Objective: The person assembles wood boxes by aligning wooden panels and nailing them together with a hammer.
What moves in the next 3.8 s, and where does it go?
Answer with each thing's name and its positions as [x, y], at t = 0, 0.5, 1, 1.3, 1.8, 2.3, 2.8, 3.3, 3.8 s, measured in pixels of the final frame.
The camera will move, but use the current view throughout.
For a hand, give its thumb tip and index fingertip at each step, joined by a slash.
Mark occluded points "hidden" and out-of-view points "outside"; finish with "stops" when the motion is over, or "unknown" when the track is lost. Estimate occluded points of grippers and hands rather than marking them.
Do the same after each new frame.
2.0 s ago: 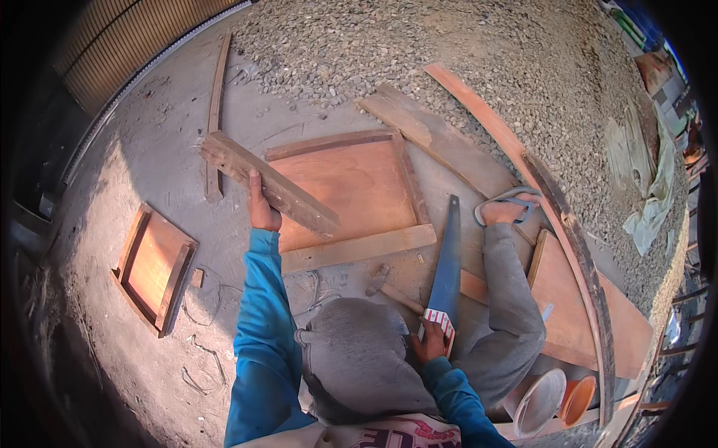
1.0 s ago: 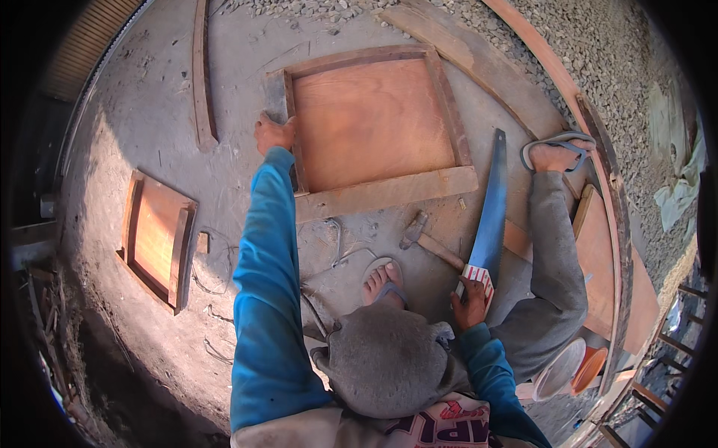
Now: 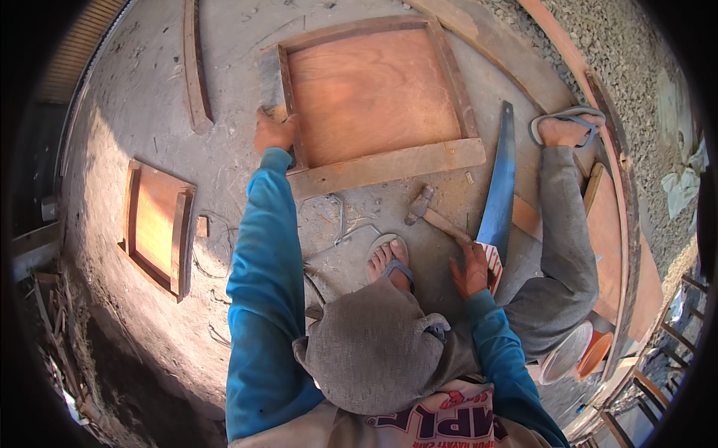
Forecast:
weathered dark wooden plank: [273, 99] [272, 104] [287, 122] [302, 135] [306, 131] stops
wooden-handled hammer: [439, 222] [435, 221] [442, 231] [415, 203] [387, 203] [371, 204] [364, 191] [330, 111] [360, 125]
left hand: [296, 117]/[257, 110] [286, 109]/[261, 111] [300, 182]/[299, 181] [323, 182]/[319, 178] [327, 161]/[320, 159] [321, 163]/[296, 152] [314, 164]/[298, 154] [324, 153]/[300, 149] [323, 155]/[304, 154]
right hand: [455, 261]/[461, 240] [451, 245]/[456, 224] [449, 248]/[455, 238] [411, 222]/[415, 217] [391, 222]/[401, 217] [378, 220]/[390, 216] [370, 209]/[384, 211] [329, 127]/[347, 129] [343, 114]/[344, 132]

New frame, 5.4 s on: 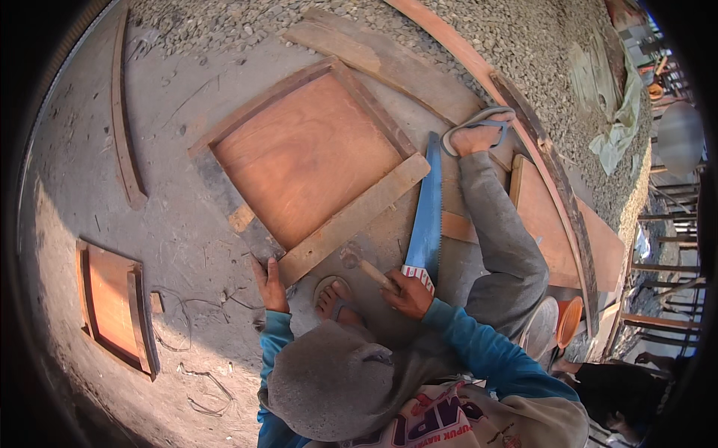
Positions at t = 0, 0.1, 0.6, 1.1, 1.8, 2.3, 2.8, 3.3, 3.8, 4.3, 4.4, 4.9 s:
weathered dark wooden plank: [233, 209] [235, 212] [241, 208] [256, 205] [288, 78] [252, 71] [243, 31] [298, 20] [283, 1] outside outside [352, 18]
large framed plywood panel: [309, 166] [309, 166] [309, 166] [326, 149] [301, 106] [283, 108] [276, 92] [306, 82] [291, 76] [304, 75] [304, 76] [330, 89]
wooden-handled hammer: [370, 270] [381, 270] [387, 260] [393, 264] [423, 218] [381, 226] stops
left hand: [275, 255]/[255, 248] [286, 270]/[263, 267] [315, 278]/[287, 244] [319, 245]/[306, 206] [299, 56]/[297, 74] [260, 48]/[260, 69] [208, 31]/[219, 42] [293, 8]/[292, 29] [273, 53]/outside [293, 48]/[274, 21] [283, 55]/[279, 31] [309, 60]/[315, 61]
right hand: [382, 292]/[387, 278] [389, 296]/[394, 281] [382, 283]/[391, 266] [388, 297]/[393, 275] [409, 239]/[408, 227] [408, 294]/[410, 286] [351, 296]/[356, 279] [385, 276]/[388, 259] [539, 291]/[539, 281] [534, 339]/[535, 336] [531, 344]/[535, 341] [524, 334]/[523, 333]

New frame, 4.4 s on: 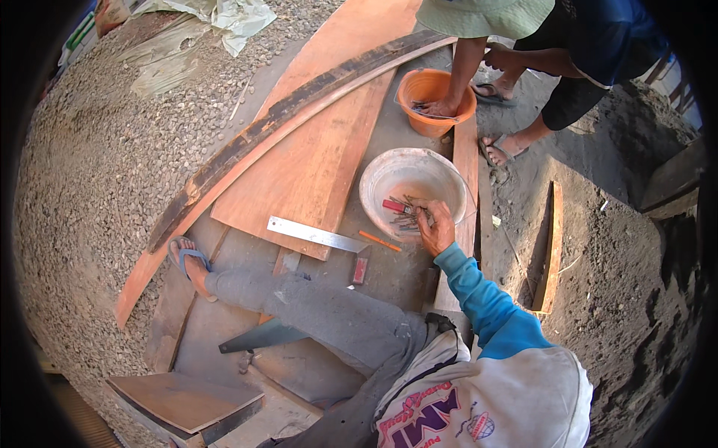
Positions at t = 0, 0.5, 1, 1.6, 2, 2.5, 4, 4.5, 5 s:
weathered dark wooden plank: [146, 421] [157, 429] [160, 432] [164, 436] [160, 432] [164, 431] [166, 440] [167, 444] outside
large framed plywood panel: [188, 401] [189, 402] [188, 407] [195, 410] [176, 407] [183, 405] [183, 410] [186, 415] [191, 418]
left hand: [179, 440]/[169, 435] outside/[178, 437] outside/[180, 437] [180, 445]/[178, 431] [180, 443]/[180, 429] [180, 441]/[181, 425] [207, 429]/outside [204, 437]/outside outside
right hand: [420, 210]/[418, 202] [409, 210]/[413, 204] [414, 197]/[422, 188] [289, 269]/[283, 256] outside/[190, 420] [216, 447]/[188, 417] [238, 438]/[208, 423] [257, 422]/[235, 411] [306, 356]/[299, 349]

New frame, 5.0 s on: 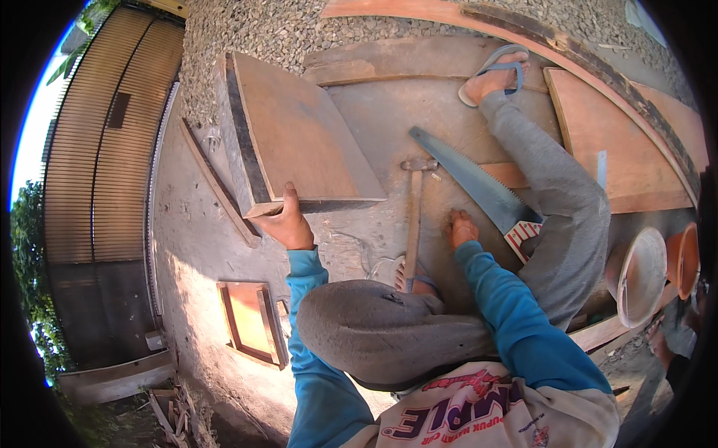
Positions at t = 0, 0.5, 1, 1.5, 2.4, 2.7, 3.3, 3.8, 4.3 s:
weathered dark wooden plank: [239, 140] [238, 141] [245, 128] [262, 122] [260, 120] [239, 138] [208, 159] [215, 155] [253, 135]
large framed plywood panel: [305, 137] [307, 138] [304, 130] [299, 131] [302, 137] [298, 133] [278, 148] [280, 145] [293, 131]
wooden-handled hammer: [415, 207] [415, 207] [418, 194] [260, 70] [286, 181] [405, 189] [435, 203] [434, 207] [363, 197]
left hand: [289, 182]/[259, 191] [282, 189]/[255, 196] [301, 175]/[266, 189] [327, 161]/[274, 169] [325, 166]/[273, 171] [291, 182]/[252, 205] [232, 223]/[214, 224] [243, 216]/[224, 217] [300, 188]/[263, 191]
right hand: [449, 225]/[451, 214] [454, 215]/[456, 212] [410, 219]/[422, 213] [374, 119]/[366, 106] [394, 185]/[416, 186] [430, 227]/[435, 234] [442, 247]/[448, 255] [449, 242]/[455, 253] [425, 224]/[436, 232]

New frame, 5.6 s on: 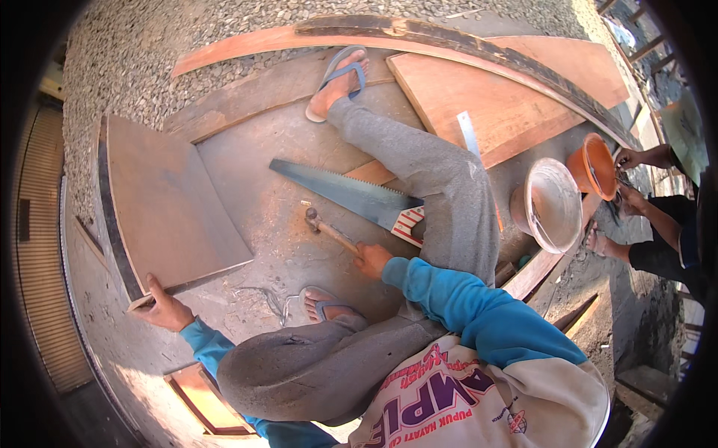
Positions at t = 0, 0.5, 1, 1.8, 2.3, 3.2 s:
weathered dark wooden plank: [112, 218] [159, 300] [194, 292] [189, 294] [193, 291] hidden
large framed plywood panel: [174, 204] [186, 241] [207, 238] [207, 249] [212, 243] hidden
wooden-handled hammer: [334, 234] [348, 227] [359, 215] [322, 232] [278, 267] [321, 282]
left hand: [147, 274]/[137, 289] [193, 315]/[195, 309] [244, 306]/[245, 298] [222, 302]/[211, 304] [228, 292]/[215, 287] unknown
right hand: [356, 259]/[359, 251] [358, 256]/[365, 248] [366, 249]/[375, 239] [323, 269]/[337, 264] [282, 286]/[289, 275] [313, 283]/[302, 277]

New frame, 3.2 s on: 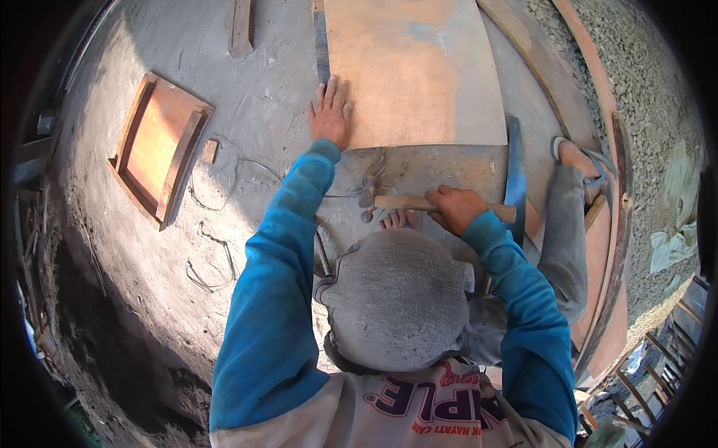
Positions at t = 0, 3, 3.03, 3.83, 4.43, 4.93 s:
wooden-handled hammer: [404, 203] [402, 179] [402, 179] [402, 179] [412, 202] [412, 202]
small bunch of nails: hidden hidden hidden [494, 197] [375, 173] [340, 138]
right hand: [435, 214]/[433, 198] [512, 329]/[512, 328] [514, 329]/[514, 328] [493, 210]/[500, 193] [420, 218]/[430, 196] [451, 236]/[461, 222]

